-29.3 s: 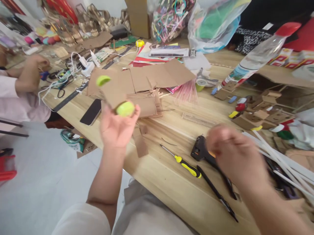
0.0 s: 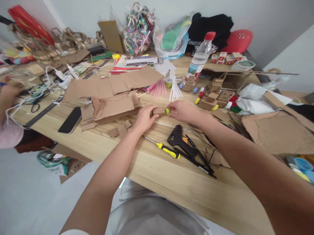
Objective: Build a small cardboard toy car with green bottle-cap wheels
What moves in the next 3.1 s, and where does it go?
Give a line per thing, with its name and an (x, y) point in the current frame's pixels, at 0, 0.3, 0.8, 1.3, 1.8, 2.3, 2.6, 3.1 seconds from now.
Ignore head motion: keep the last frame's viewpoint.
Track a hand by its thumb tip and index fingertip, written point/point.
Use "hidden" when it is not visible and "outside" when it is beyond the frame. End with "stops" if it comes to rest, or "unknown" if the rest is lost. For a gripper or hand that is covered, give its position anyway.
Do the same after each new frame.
cardboard toy car with green wheels: (159, 112) (156, 106) (149, 103) (162, 111) (161, 112) (162, 113) (164, 113) (171, 118)
left hand: (156, 115)/(159, 108) (155, 110)/(154, 102) (148, 108)/(147, 98) (159, 115)/(162, 108) (156, 118)/(159, 106) (155, 119)/(161, 111) (160, 118)/(164, 107) (165, 120)/(171, 113)
right hand: (168, 114)/(165, 110) (174, 115)/(166, 119) (173, 114)/(165, 119) (183, 115)/(179, 117) (162, 116)/(158, 110) (166, 115)/(159, 112) (167, 116)/(160, 109) (172, 114)/(168, 115)

